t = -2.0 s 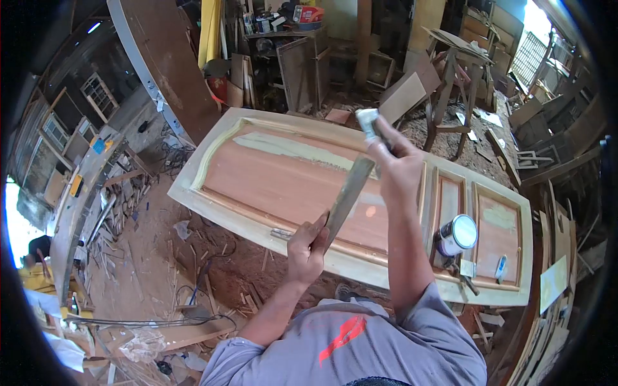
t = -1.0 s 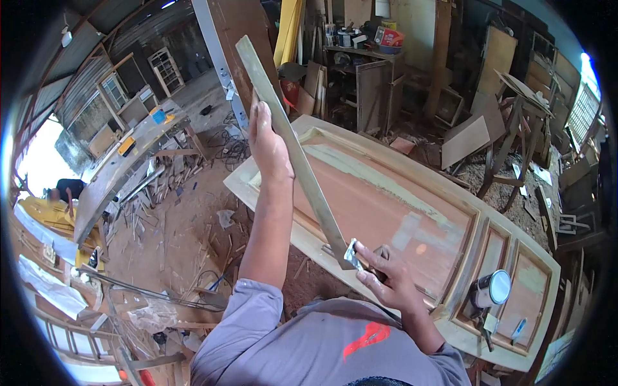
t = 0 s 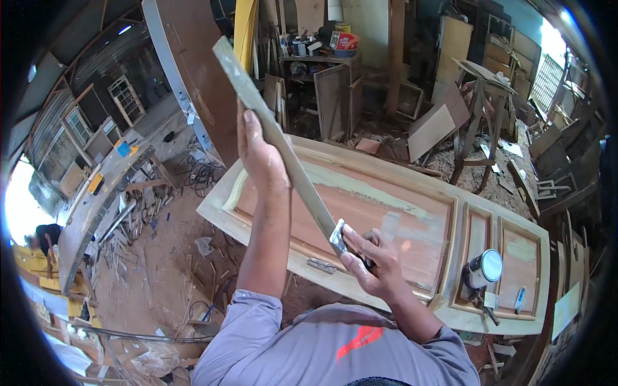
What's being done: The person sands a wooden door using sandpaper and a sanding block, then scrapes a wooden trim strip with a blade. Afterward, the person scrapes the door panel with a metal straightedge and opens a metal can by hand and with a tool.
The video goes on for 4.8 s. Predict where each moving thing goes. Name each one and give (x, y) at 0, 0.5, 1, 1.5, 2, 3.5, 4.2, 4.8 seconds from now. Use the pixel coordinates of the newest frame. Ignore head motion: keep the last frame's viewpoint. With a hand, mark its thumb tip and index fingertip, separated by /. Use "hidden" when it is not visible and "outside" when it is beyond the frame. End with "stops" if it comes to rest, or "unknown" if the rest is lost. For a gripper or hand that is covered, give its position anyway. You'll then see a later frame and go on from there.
long metal straightedge: (283, 152) (335, 160) (390, 170) (364, 166) (327, 157) (330, 177) (399, 179) (365, 175)
metal scraper blade: (349, 244) (364, 211) (412, 134) (433, 151) (374, 264) (391, 275) (415, 198) (473, 150)
left hand: (242, 112)/(256, 106) (307, 124)/(309, 107) (377, 156)/(376, 130) (352, 150)/(365, 130) (301, 106)/(309, 90) (292, 118)/(302, 115) (387, 157)/(385, 132) (352, 144)/(346, 129)
right hand: (346, 258)/(347, 228) (361, 226)/(366, 194) (408, 150)/(419, 120) (430, 169)/(437, 137) (370, 277)/(371, 250) (386, 287)/(390, 261) (409, 210)/(418, 181) (468, 166)/(472, 141)

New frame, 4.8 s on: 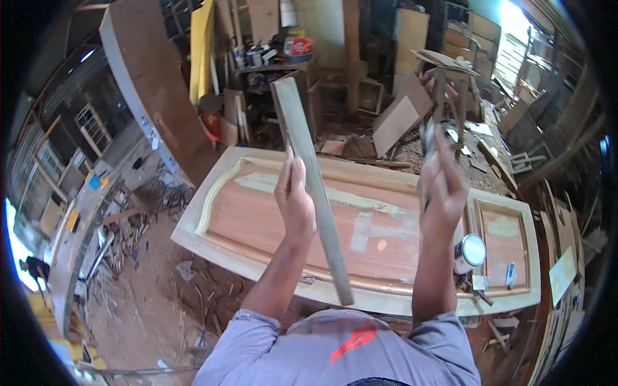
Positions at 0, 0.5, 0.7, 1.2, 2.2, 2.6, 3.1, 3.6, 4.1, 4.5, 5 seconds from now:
long metal straightedge: (317, 190) (288, 174) (292, 170) (313, 169) (373, 191) (371, 204) (329, 193) (287, 189) (292, 195) (330, 207) (364, 210)
metal scraper blade: (428, 150) (373, 261) (373, 257) (368, 237) (387, 163) (450, 100) (387, 216) (373, 283) (373, 289) (367, 267) (383, 210)
left hand: (298, 161)/(292, 145) (242, 128)/(233, 120) (247, 125)/(237, 117) (283, 134)/(272, 121) (363, 188)/(356, 161) (359, 209)/(359, 182) (314, 178)/(310, 153) (247, 141)/(238, 131) (251, 146)/(241, 135) (307, 173)/(297, 155) (349, 193)/(343, 168)
right hand: (423, 169)/(427, 140) (367, 271)/(370, 248) (370, 268)/(374, 245) (364, 248)/(368, 223) (383, 176)/(396, 147) (450, 110)/(453, 96) (379, 232)/(387, 202) (367, 295)/(372, 269) (367, 301)/(372, 278) (361, 279)/(368, 254) (374, 223)/(388, 193)

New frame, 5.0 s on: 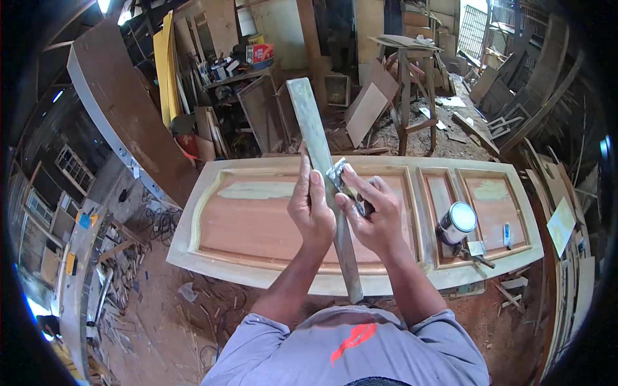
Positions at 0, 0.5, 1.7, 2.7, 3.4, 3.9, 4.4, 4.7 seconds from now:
long metal straightedge: (330, 188) (348, 195) (296, 189) (238, 202) (254, 197) (271, 191) (284, 183) (301, 179)
metal scraper blade: (348, 185) (384, 87) (345, 217) (335, 285) (338, 274) (335, 256) (338, 248) (329, 211)
left hand: (312, 175)/(304, 153) (335, 192)/(329, 167) (269, 163)/(266, 145) (198, 157)/(193, 125) (220, 152)/(216, 126) (241, 148)/(240, 125) (259, 143)/(262, 119) (279, 145)/(283, 120)
right hand: (342, 199)/(348, 168) (382, 95)/(389, 76) (327, 232)/(329, 214) (336, 300)/(336, 276) (340, 285)/(336, 265) (338, 270)/(334, 251) (338, 255)/(336, 235) (330, 222)/(329, 204)

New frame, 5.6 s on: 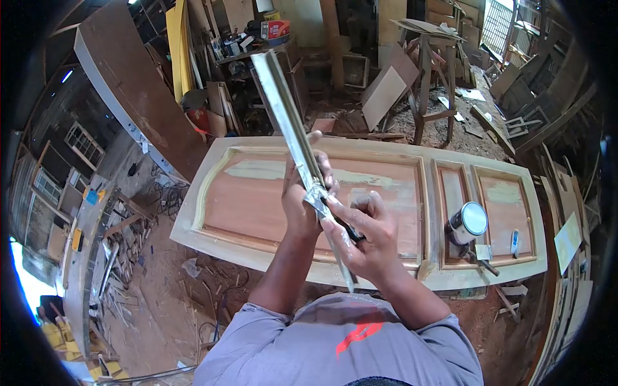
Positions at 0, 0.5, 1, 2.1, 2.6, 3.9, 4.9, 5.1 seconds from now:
long metal straightedge: (310, 177) (338, 187) (350, 198) (361, 204) (368, 210) (247, 175) (178, 221) (177, 227)
metal scraper blade: (331, 211) (354, 201) (369, 153) (390, 118) (398, 107) (316, 223) (354, 263) (366, 266)
left hand: (300, 157)/(315, 137) (328, 179)/(346, 164) (341, 189)/(350, 167) (352, 196)/(364, 186) (358, 201)/(375, 201) (212, 160)/(233, 155) (142, 196)/(141, 191) (137, 207)/(153, 204)
right hand: (330, 222)/(334, 202) (350, 212)/(356, 190) (368, 175)/(375, 150) (391, 144)/(398, 119) (404, 127)/(408, 104) (303, 236)/(306, 229) (348, 269)/(355, 273) (363, 270)/(364, 274)

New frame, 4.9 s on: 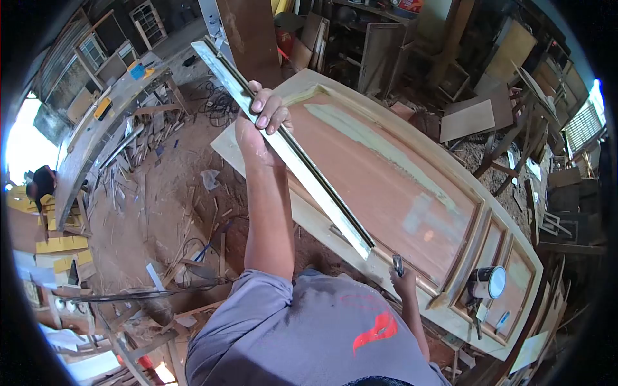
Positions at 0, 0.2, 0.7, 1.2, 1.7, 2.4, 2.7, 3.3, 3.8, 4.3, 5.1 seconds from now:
long metal straightedge: (288, 151) (268, 152) (329, 187) (409, 237) (338, 176) (455, 235) (405, 181) (428, 201) (461, 228) (424, 195) (411, 193)
metal scraper blade: (398, 265) (404, 273) (455, 319) (454, 314) stops
left hand: (246, 91)/(252, 83) (223, 102)/(248, 107) (319, 154)/(326, 147) (416, 228)/(407, 222) (327, 179)/(322, 178) (316, 155)/(315, 152) (328, 158)/(328, 153) (331, 175)/(333, 167) (367, 195)/(369, 178) (368, 193)/(369, 176) (322, 163)/(320, 152)
right hand: (391, 269)/(393, 275) (400, 276)/(399, 280) (449, 318)/(449, 318) (425, 283)/(434, 271) (364, 224)/(363, 203) (435, 251)/(438, 249) (406, 217)/(407, 217) (428, 236)/(429, 233) (448, 256)/(458, 247) (413, 229)/(424, 218) (389, 209)/(391, 208)

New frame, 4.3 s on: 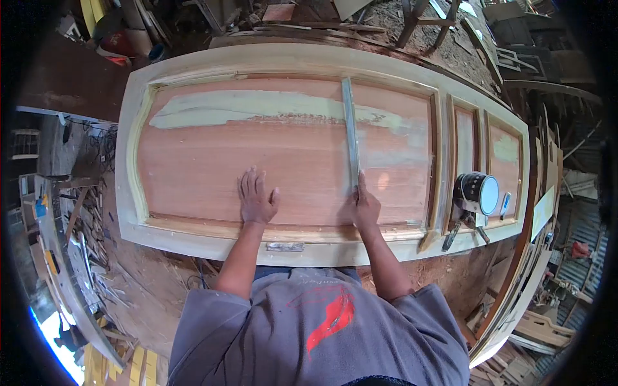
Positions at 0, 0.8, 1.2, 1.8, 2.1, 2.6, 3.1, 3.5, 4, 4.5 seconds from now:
long metal straightedge: (351, 138) (332, 150) (275, 139) (167, 181) (165, 192) (182, 218) (361, 163) (405, 218) (432, 230) (457, 209)
left hand: (276, 190)/(262, 171) (204, 196)/(193, 184) (172, 203)/(160, 192) (161, 205)/(150, 195) (159, 206)/(146, 197) (158, 208)/(145, 199) (163, 173)/(144, 168) (286, 215)/(287, 187) (329, 205)/(324, 174) (403, 242)/(413, 214)
right hand: (358, 192)/(365, 173) (314, 190)/(317, 183) (262, 183)/(266, 171) (209, 198)/(194, 180) (206, 206)/(188, 190) (224, 218)/(203, 211) (353, 226)/(363, 211) (379, 272)/(393, 261) (408, 274)/(421, 265) (447, 260)/(454, 251)

